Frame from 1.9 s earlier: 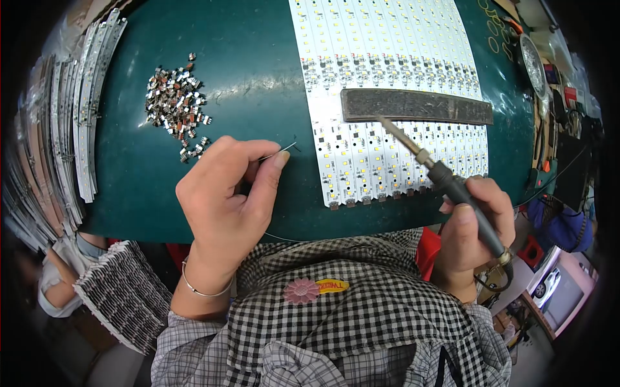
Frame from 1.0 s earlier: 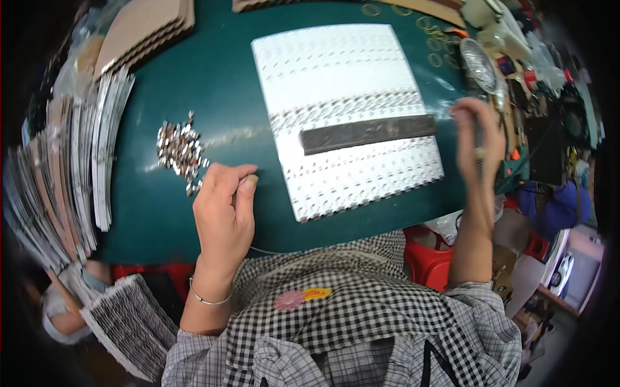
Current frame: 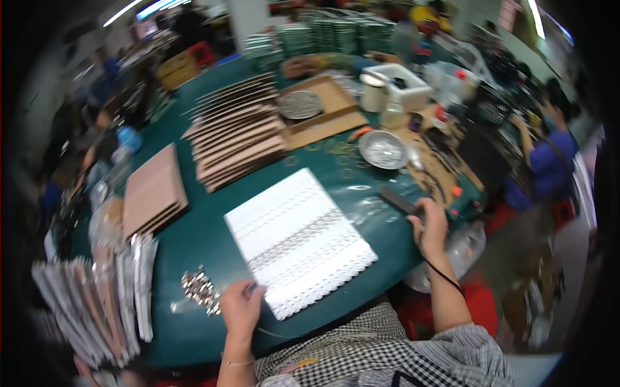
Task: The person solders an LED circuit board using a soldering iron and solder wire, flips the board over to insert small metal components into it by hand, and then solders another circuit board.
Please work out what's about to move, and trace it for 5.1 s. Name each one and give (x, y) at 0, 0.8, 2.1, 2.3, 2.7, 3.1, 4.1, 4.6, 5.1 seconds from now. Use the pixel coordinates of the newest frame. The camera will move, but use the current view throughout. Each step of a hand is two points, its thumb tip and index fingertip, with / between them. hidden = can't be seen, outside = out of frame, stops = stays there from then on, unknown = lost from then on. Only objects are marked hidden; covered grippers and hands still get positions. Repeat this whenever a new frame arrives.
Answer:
LED circuit board panel: (298, 242) (291, 221) (327, 321) (327, 322) (325, 323) (329, 322) (309, 243) (308, 257) (307, 260)
soldering iron: (419, 215) (405, 209) (377, 216) (377, 217) (375, 214) (374, 214) (384, 214) (344, 282) (337, 312)
solder wire: (271, 334) hidden hidden hidden hidden hidden (276, 307) hidden hidden
dark metal bar: (402, 204) (416, 211) stops
left hand: (259, 289)/(252, 284) (252, 284)/(243, 278) (239, 296)/(236, 290) (239, 296)/(236, 289) (243, 295)/(230, 280) (248, 292)/(243, 279) (289, 311)/(290, 305) (294, 313)/(296, 310) (297, 314)/(296, 311)
right hand: (414, 217)/(420, 204) (376, 226)/(391, 208) (367, 258)/(368, 238) (368, 257)/(369, 238) (368, 257)/(367, 236) (365, 253)/(366, 236) (368, 226)/(371, 211) (351, 299)/(344, 280) (339, 317)/(342, 305)

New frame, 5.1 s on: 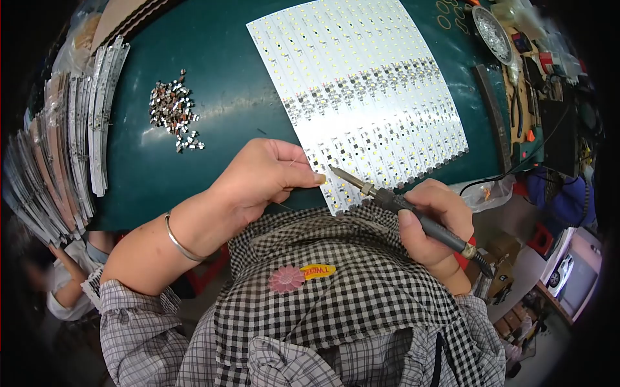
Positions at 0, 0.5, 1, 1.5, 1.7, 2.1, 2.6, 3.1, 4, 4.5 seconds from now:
soldering iron: (397, 204) (390, 201) (385, 204) (465, 151) (511, 123) (513, 96) (476, 142) (393, 169) (375, 166) (373, 165)
solder wire: hidden hidden hidden (291, 160) (294, 158) (282, 178) (268, 202) (279, 158) (299, 153) (298, 153)
left hand: (322, 179)/(320, 171) (321, 179)/(319, 174) (322, 180)/(318, 173) (321, 180)/(317, 176) (319, 180)/(312, 179) (315, 180)/(305, 179) (268, 148)/(275, 142) (276, 152)/(284, 145) (290, 157)/(288, 152) (290, 157)/(288, 151)
right hand: (396, 213)/(410, 197) (389, 211)/(402, 195) (386, 216)/(401, 200) (479, 163)/(480, 146) (509, 129)/(520, 117) (505, 83)/(515, 75) (495, 156)/(491, 135) (399, 170)/(404, 159) (378, 167)/(385, 154) (377, 167)/(384, 155)

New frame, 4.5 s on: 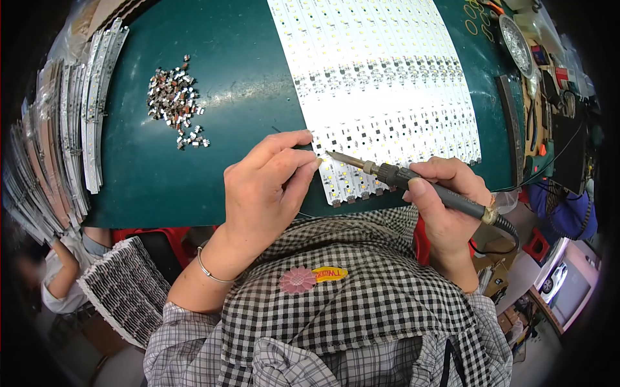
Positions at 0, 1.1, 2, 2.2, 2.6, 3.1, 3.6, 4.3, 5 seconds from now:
LED circuit board panel: (380, 87) (379, 85) outside (423, 125) (410, 218) (407, 223) (405, 203) outside (456, 180)
soldering iron: (402, 178) (493, 108) (563, 139) (551, 104) (533, 134) (536, 126) (533, 114) (580, 131) (542, 117)
solder wire: (318, 158) (286, 130) (270, 158) (300, 204) hidden hidden hidden (474, 303) hidden
left hand: (308, 161)/(308, 155) (298, 130)/(285, 119) (296, 80)/(282, 70) (274, 98)/(273, 88) (281, 142)/(278, 128) (274, 137)/(271, 120) (286, 133)/(284, 114) (478, 212)/(582, 214) (272, 222)/(231, 208)
right hand: (406, 180)/(414, 168) (472, 99)/(480, 82) (541, 96)/(565, 101) (537, 121)/(539, 104) (495, 169)/(514, 139) (501, 162)/(515, 140) (502, 145)/(511, 126) (526, 155)/(576, 164) (537, 173)/(532, 140)

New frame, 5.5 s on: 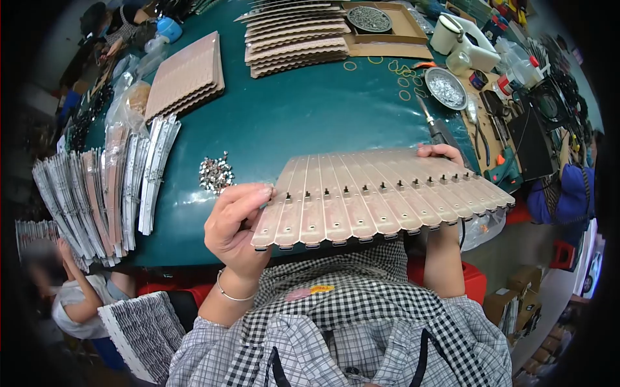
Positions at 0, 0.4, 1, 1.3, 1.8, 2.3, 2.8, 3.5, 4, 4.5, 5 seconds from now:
LED circuit board panel: (373, 195) (371, 193) (371, 204) (366, 208) (365, 206) (366, 204) (363, 207) (364, 210) (371, 212) (339, 14) outside
soldering iron: (436, 134) (437, 134) (434, 131) (432, 137) (431, 138) (431, 140) (435, 147) (472, 115) stops
solder wire: hidden hidden hidden hidden hidden hidden hidden hidden hidden (253, 224) (303, 205)
left hand: (283, 218)/(259, 191) (286, 218)/(267, 198) (276, 225)/(259, 204) (276, 232)/(254, 201) (283, 239)/(253, 200) (286, 240)/(253, 203) (283, 237)/(257, 210) (286, 238)/(267, 225) (293, 252)/(283, 243) (266, 186)/(246, 172) (310, 176)/(304, 163)
right hand: (441, 170)/(432, 151) (439, 172)/(434, 151) (441, 173)/(433, 151) (441, 177)/(435, 154) (434, 176)/(435, 156) (433, 176)/(434, 158) (440, 171)/(435, 155) (466, 109)/(460, 105) (493, 238)/(465, 201) (479, 50)/(459, 31) outside

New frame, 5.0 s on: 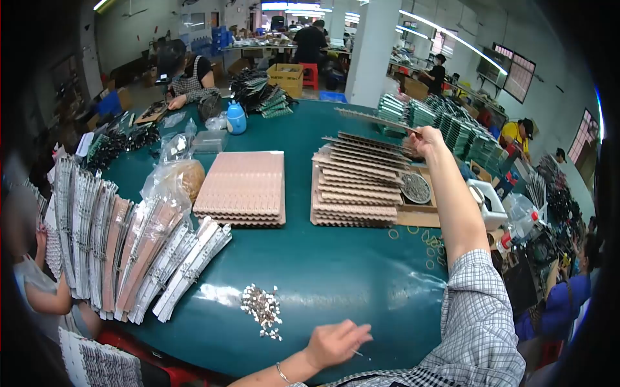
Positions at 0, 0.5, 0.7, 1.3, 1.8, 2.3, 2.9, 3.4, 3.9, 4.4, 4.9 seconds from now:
LED circuit board panel: (378, 120) (372, 134) (372, 142) (372, 142) (372, 142) (372, 142) hidden hidden hidden hidden hidden
solder wire: (357, 353) (360, 352) (362, 352) (365, 350) (367, 348) (328, 361) (287, 369) (287, 370) (286, 372) (286, 373) (299, 370)
LED circuit board panel: (243, 183) (243, 183) (243, 183) (241, 183) (253, 177) (386, 299) (361, 312) stops
left hand: (366, 333)/(366, 324) (369, 338)/(368, 329) (373, 335)/(369, 327) (371, 337)/(366, 330) (370, 338)/(359, 337) (311, 380)/(309, 377) (280, 321)/(279, 315) (365, 360)/(369, 361) (365, 365)/(369, 362) (280, 337)/(279, 332) (288, 336)/(289, 333)
right hand: (416, 127)/(414, 126) (404, 128)/(403, 133) (392, 134)/(402, 132) (271, 203)/(285, 197) (302, 185)/(300, 184) (449, 327)/(449, 316) (415, 340)/(420, 333) (380, 368)/(384, 362) (392, 351)/(395, 349) (418, 328)/(419, 326) (415, 329)/(416, 327)

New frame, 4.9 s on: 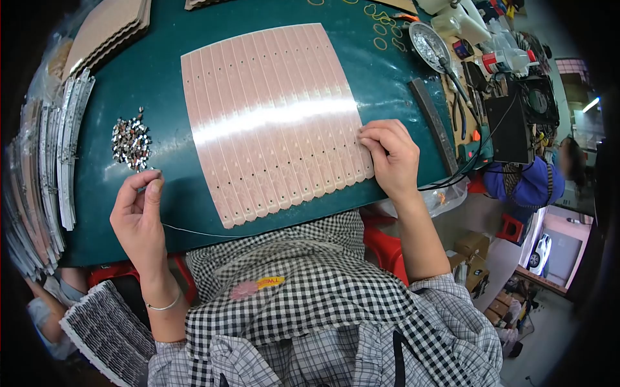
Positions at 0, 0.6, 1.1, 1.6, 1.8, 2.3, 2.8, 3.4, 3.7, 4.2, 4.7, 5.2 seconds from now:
solder wire: (186, 230) (254, 233) (266, 235) (184, 242) (179, 239) (189, 233) (260, 246) (187, 243) (188, 241) (188, 240) hidden hidden
LED circuit board panel: (275, 120) (269, 113) (269, 113) (274, 118) (276, 120) (274, 120) (258, 121) (264, 124) (273, 122) (270, 124) (261, 113) (241, 118)
small metal component: (159, 174) (260, 184) hidden hidden hidden hidden hidden hidden hidden hidden hidden hidden
small metal component: hidden hidden hidden hidden hidden (171, 181) (247, 191) hidden hidden hidden hidden hidden
left hand: (153, 179)/(155, 172) (250, 183)/(254, 178) (260, 198)/(252, 181) (154, 177)/(148, 175) (146, 179)/(142, 176) (162, 183)/(163, 171) (235, 191)/(246, 190) (157, 177)/(147, 164) (166, 172)/(155, 165) (157, 173)/(151, 171) (160, 177)/(158, 171) (267, 223)/(263, 203)
right hand: (367, 139)/(368, 136) (316, 178)/(309, 164) (308, 178)/(306, 173) (365, 145)/(368, 141) (363, 143)/(365, 139) (355, 145)/(358, 141) (290, 204)/(289, 197) (357, 147)/(359, 144) (354, 146)/(357, 140) (349, 146)/(351, 141) (346, 144)/(347, 139) (331, 177)/(332, 170)

